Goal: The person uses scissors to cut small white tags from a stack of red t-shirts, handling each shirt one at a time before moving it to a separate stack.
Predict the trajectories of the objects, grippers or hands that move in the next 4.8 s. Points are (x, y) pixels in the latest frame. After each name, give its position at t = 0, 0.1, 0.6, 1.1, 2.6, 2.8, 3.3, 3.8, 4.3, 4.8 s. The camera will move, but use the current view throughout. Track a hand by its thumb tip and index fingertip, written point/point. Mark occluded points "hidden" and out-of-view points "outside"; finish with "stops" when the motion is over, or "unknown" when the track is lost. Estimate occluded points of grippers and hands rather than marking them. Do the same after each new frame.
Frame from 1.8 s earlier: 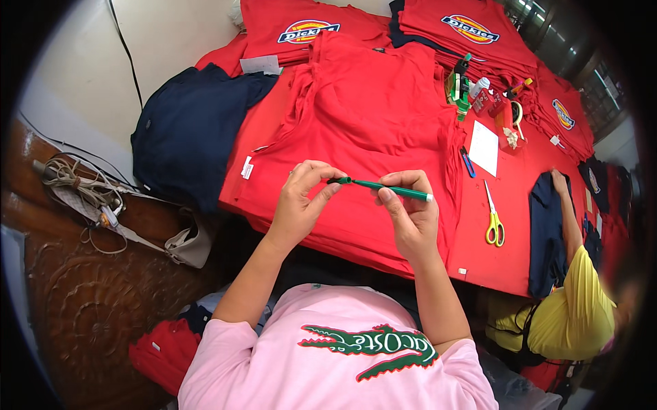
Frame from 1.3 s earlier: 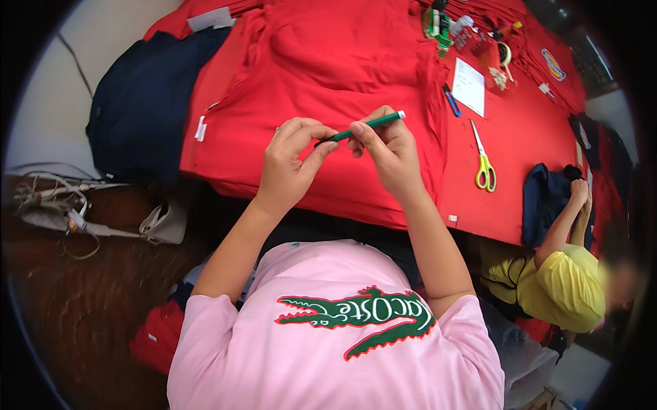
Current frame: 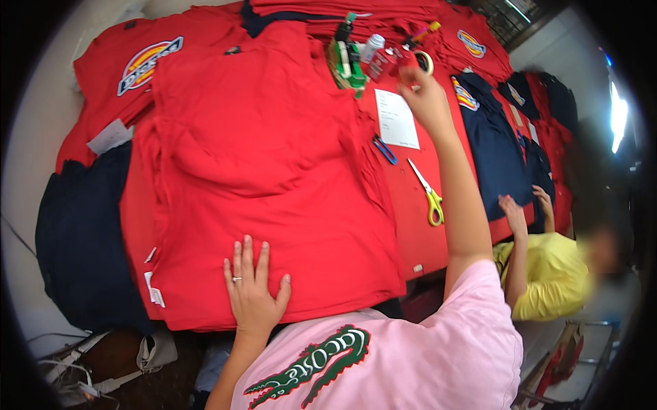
yellow-handled scissors: (429, 193) (429, 193) (428, 191) (429, 196) (437, 196) (437, 198) (441, 193) (440, 196) (444, 194) (444, 192)
left hand: (284, 279)/(265, 245) (281, 277)/(262, 245) (281, 272)/(268, 245) (296, 297)/(283, 265) (283, 288)/(272, 262) (285, 288)/(272, 263) (285, 287)/(273, 263) (280, 290)/(276, 269) (286, 292)/(279, 270) (316, 300)/(314, 291)
right hand: (400, 86)/(405, 73) (424, 151)/(429, 140) (434, 206)/(439, 200) (431, 210)/(437, 204) (423, 214)/(423, 215) (424, 215)/(425, 216) (430, 211)/(436, 205) (433, 214)/(438, 207) (435, 212)/(439, 205) (431, 207)/(435, 202)

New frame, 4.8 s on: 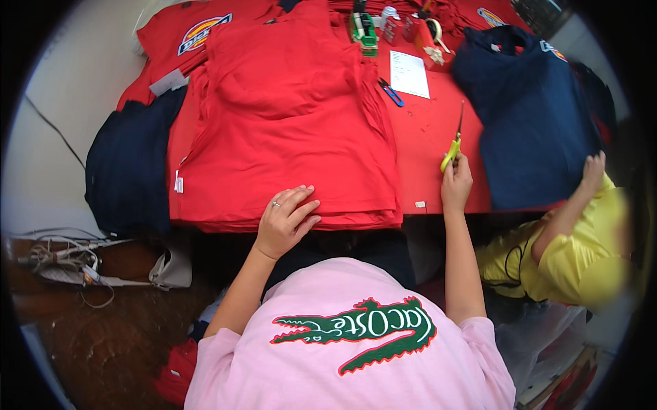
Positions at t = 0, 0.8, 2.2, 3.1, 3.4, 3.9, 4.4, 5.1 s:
yellow-handled scissors: (457, 140) (463, 144) (345, 186) (351, 191) (347, 189) (375, 133) (454, 160) (451, 154)
red sleeveless t-shirt: (289, 115) (282, 113) (273, 108) (272, 106) (273, 107) (266, 115) (268, 128) (276, 119)
left hand: (317, 216)/(314, 204) (288, 199)/(292, 195) (303, 173)/(296, 157) (308, 176)/(299, 152) (312, 178)/(299, 149) (361, 212)/(337, 160) (208, 213)/(186, 205) (231, 206)/(199, 185)
right hand: (446, 158)/(451, 155) (454, 162)/(456, 158) (365, 210)/(371, 192) (368, 216)/(375, 200) (365, 212)/(371, 199) (355, 173)/(362, 153) (433, 182)/(437, 178) (432, 179)/(436, 175)

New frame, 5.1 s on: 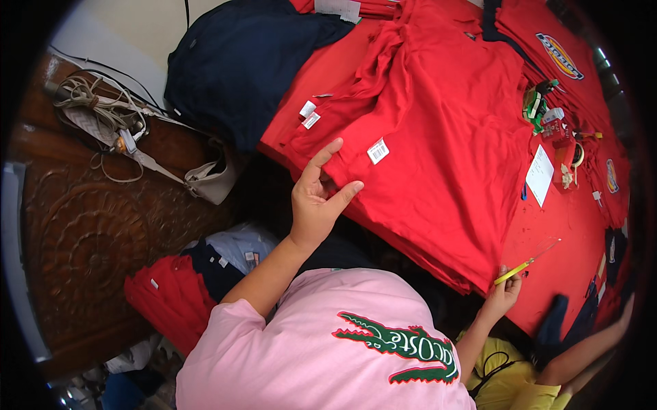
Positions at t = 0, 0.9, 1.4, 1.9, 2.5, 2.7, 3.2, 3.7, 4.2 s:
yellow-handled scissors: (528, 262) (407, 211) (403, 210) (404, 213) (407, 213) (409, 214) (409, 214) (409, 215) (417, 203)
red sleeveless t-shirt: (441, 133) (450, 132) (451, 131) (453, 131) (454, 130) stops
left hand: (358, 186)/(340, 140) (379, 198)/(359, 141) (384, 204)/(360, 136) (388, 212)/(368, 139) (390, 207)/(367, 141) (393, 208)/(370, 143) (393, 207)/(364, 145) (398, 219)/(367, 146) (399, 220)/(370, 147)
right hand: (502, 269)/(506, 268) (414, 243)/(433, 226) (402, 246)/(425, 232) (403, 249)/(426, 237) (408, 248)/(430, 239) (410, 246)/(430, 239) (410, 247)/(433, 239) (413, 246)/(434, 243) (418, 236)/(433, 236)

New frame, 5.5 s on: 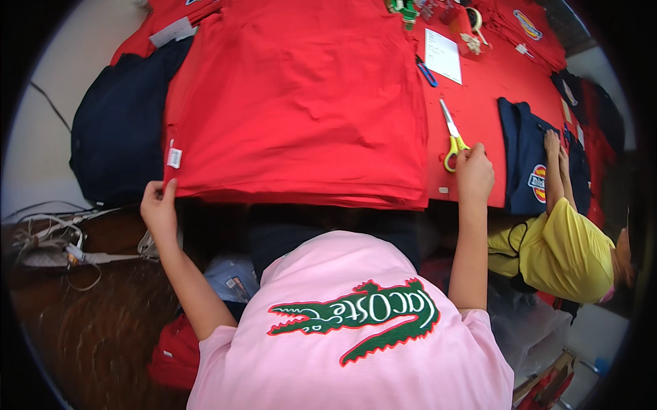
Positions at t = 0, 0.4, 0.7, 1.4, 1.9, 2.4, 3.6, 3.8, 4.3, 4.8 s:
yellow-handled scissors: (454, 135) (457, 141) (457, 141) (457, 141) (457, 141) (457, 141) (457, 141) (457, 141) (452, 141) (392, 147)
red sleeveless t-shirt: (303, 82) (305, 87) (305, 86) (313, 38) stops
red sleeveless t-shirt: hidden hidden hidden (309, 133) (309, 133) (309, 133) (308, 128) (325, 118) (314, 127) (314, 122)
left hand: (170, 179)/(168, 186) (169, 175)/(174, 187) (150, 157)/(157, 154) (330, 203)/(331, 191) (323, 199)/(325, 192) (322, 199)/(324, 194) (327, 186)/(326, 182) (273, 118)/(269, 112) (293, 153)/(290, 141) (324, 147)/(322, 130)
right hand: (465, 149)/(468, 156) (427, 175)/(436, 153) (433, 188)/(428, 184) (452, 167)/(456, 160) (516, 361)/(498, 358) (520, 301)/(500, 267) (418, 198)/(396, 181) (469, 171)/(478, 167) (459, 163)/(462, 163) (385, 183)/(383, 176)

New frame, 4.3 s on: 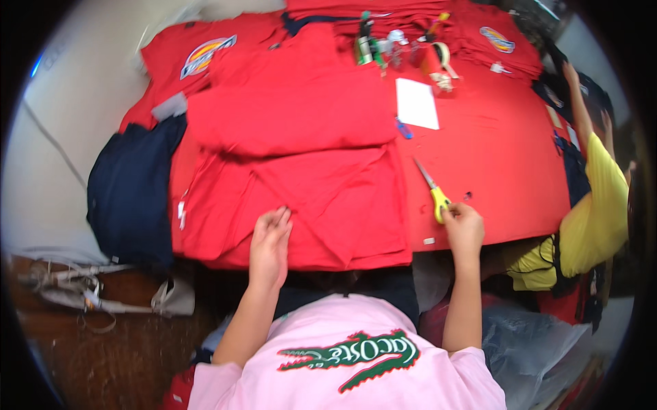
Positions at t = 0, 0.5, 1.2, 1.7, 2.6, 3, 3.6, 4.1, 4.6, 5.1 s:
yellow-handled scissors: (434, 190) (368, 210) (442, 218) (295, 236) (245, 246) (247, 245) (241, 243) (239, 241) (448, 161) (409, 191)
red sleeveless t-shirt: (303, 197) (301, 192) (299, 208) (281, 204) (264, 201) (266, 203) (266, 199) (266, 198) (293, 208) (299, 208)
left hand: (282, 224)/(279, 213) (309, 217)/(307, 200) (276, 260)/(273, 259) (232, 250)/(213, 238) (227, 254)/(189, 238) (218, 249)/(188, 236) (214, 250)/(183, 237) (217, 250)/(182, 235) (199, 259)/(184, 244) (211, 262)/(208, 259)
right hand: (446, 209)/(449, 209) (367, 245)/(366, 237) (426, 243)/(434, 227) (329, 248)/(326, 233) (276, 255)/(276, 239) (278, 256)/(280, 240) (270, 254)/(273, 240) (269, 250)/(271, 237) (433, 183)/(435, 189) (400, 221)/(401, 217)

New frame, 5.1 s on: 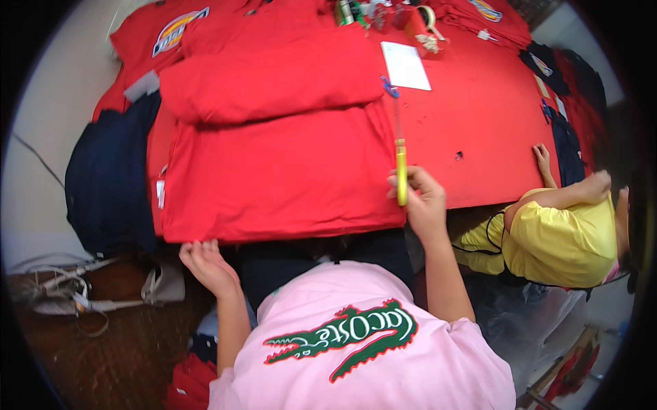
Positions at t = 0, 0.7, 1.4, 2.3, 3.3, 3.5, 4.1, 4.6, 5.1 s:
yellow-handled scissors: (400, 149) (362, 163) (332, 180) (318, 189) (392, 150) (340, 205) (428, 189) (516, 63) (384, 199)
red sleeveless t-shirt: (282, 174) (288, 154) (280, 141) (278, 152) (275, 159) (277, 160) (285, 174) (273, 70) (266, 84)
left hand: (194, 242)/(191, 240) (249, 168)/(229, 152) (285, 181)/(258, 153) (273, 189)/(235, 160) (248, 215)/(233, 201) (218, 217)/(191, 205) (172, 230)/(169, 210) (169, 113)/(142, 85) (234, 236)/(224, 221)
right hand: (392, 181)/(392, 177) (363, 198)/(361, 197) (355, 206)/(365, 188) (340, 209)/(348, 193) (377, 182)/(392, 172) (360, 220)/(365, 195) (428, 213)/(429, 208) (458, 68)/(461, 64) (405, 208)/(407, 194)

